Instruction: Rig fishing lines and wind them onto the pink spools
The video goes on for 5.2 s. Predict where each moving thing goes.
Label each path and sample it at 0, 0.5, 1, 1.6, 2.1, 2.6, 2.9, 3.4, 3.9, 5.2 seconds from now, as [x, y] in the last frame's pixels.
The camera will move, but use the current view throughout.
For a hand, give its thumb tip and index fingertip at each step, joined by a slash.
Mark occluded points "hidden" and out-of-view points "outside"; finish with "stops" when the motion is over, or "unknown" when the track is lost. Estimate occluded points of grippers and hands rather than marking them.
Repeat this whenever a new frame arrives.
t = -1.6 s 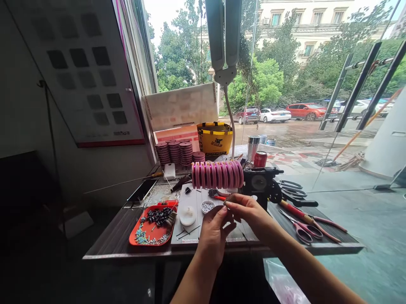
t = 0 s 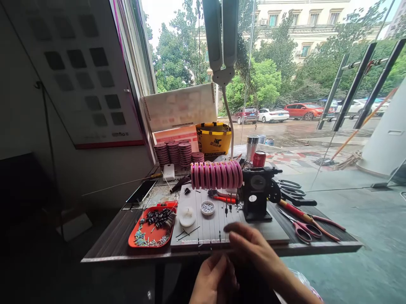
fishing line with beads: hidden [234, 217] [231, 235] [231, 251] [235, 252] [240, 246] [230, 210] [227, 217] [226, 237] [229, 246]
left hand: [228, 255]/[231, 265] [232, 224]/[230, 215] [235, 247]/[240, 266] [234, 276]/[243, 301] unknown
right hand: [230, 232]/[227, 234] [228, 201]/[225, 203] [230, 209]/[231, 214] [232, 209]/[231, 214] [234, 207]/[235, 212] [233, 201]/[230, 205] [231, 204]/[231, 208] [228, 209]/[231, 216] stops

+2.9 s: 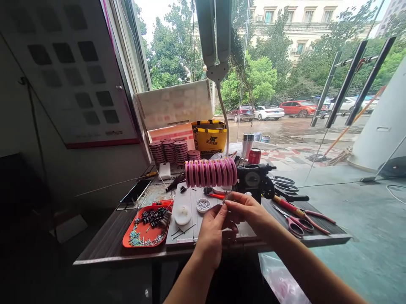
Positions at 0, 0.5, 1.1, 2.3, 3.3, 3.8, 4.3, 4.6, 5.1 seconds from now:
fishing line with beads: [225, 208] [222, 215] [220, 235] [223, 243] [224, 225] [223, 233] hidden hidden hidden
fishing line with beads: hidden hidden hidden hidden hidden hidden [226, 205] [232, 207] [228, 216]
left hand: [228, 201]/[234, 210] [227, 220]/[227, 230] [226, 251]/[229, 267] [223, 266]/[225, 285] [228, 240]/[230, 252] [227, 245]/[231, 251] [228, 242]/[220, 228] [231, 216]/[230, 207] [229, 220]/[237, 230]
right hand: [225, 202]/[226, 206] [222, 207]/[225, 214] [223, 205]/[226, 212] [223, 204]/[226, 211] [225, 206]/[230, 214] [224, 236]/[225, 246] [224, 198]/[227, 203] [227, 196]/[227, 201] [227, 203]/[227, 209]

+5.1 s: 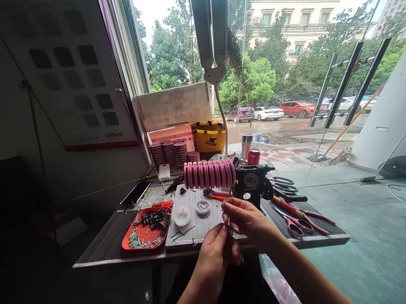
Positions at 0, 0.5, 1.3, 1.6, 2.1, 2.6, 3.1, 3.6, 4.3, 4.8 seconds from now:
fishing line with beads: [226, 218] [226, 231] [227, 236] [227, 236] [226, 233] [227, 207] [224, 212] [225, 224] [226, 229] [226, 231]
left hand: [227, 222]/[236, 231] [229, 246]/[234, 255] [228, 261]/[233, 261] [231, 273]/[232, 257] [231, 250]/[237, 249] [226, 206]/[234, 207] [227, 214]/[231, 222] [233, 233]/[232, 245] [227, 240]/[231, 252] [224, 244]/[231, 257]

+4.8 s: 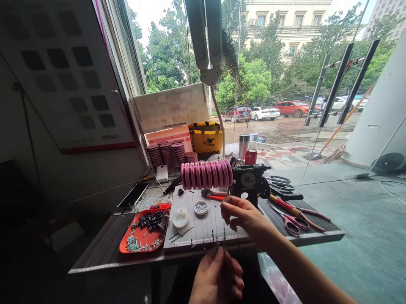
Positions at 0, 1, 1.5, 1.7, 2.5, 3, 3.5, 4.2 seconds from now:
fishing line with beads: [224, 231] [226, 206] [226, 205] [225, 206] [227, 223] [226, 226] hidden hidden
left hand: [223, 245]/[230, 258] [232, 204]/[237, 210] [229, 202]/[234, 208] [231, 205]/[231, 206] [233, 230]/[233, 239] [233, 230]/[233, 233] [235, 232]/[228, 221] [233, 216]/[236, 228]
right hand: [222, 204]/[226, 212] [226, 203]/[229, 210] [226, 204]/[228, 209] [225, 203]/[225, 208] [225, 211]/[230, 217] [229, 220]/[228, 225] [225, 191]/[225, 198] [228, 197]/[228, 203]

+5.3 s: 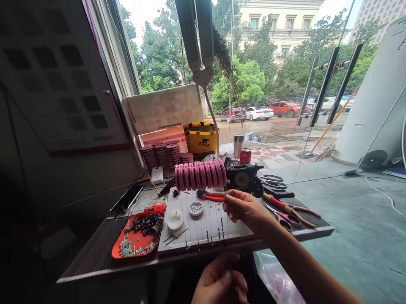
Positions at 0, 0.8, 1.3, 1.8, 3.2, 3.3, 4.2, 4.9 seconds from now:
fishing line with beads: [222, 231] [224, 194] [222, 195] [223, 201] [222, 223] stops
left hand: [233, 272]/[239, 257] [230, 191]/[233, 196] [224, 195]/[233, 198] [227, 201]/[227, 200] [230, 236]/[230, 248] [230, 239]/[229, 249] [225, 242]/[228, 251] [224, 246]/[226, 255]

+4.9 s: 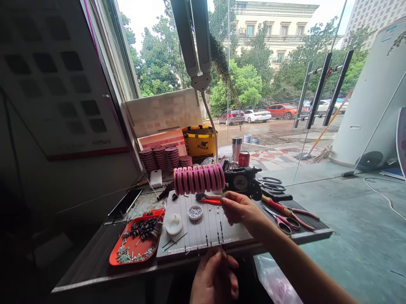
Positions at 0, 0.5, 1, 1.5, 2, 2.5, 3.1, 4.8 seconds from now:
fishing line with beads: [221, 230] [222, 231] [221, 232] [222, 232] [222, 232] [225, 203] [225, 217] hidden
left hand: [223, 251]/[226, 260] [223, 255]/[226, 264] [224, 258]/[227, 268] [227, 258]/[225, 265] [223, 253]/[226, 263] [229, 205]/[230, 200] [231, 232]/[231, 237] [196, 184]/[195, 169]
right hand: [221, 199]/[226, 206] [222, 199]/[226, 206] [222, 199]/[227, 206] [223, 198]/[228, 206] [224, 198]/[229, 206] [224, 199]/[226, 204] [223, 202]/[228, 209] [208, 159]/[208, 165]

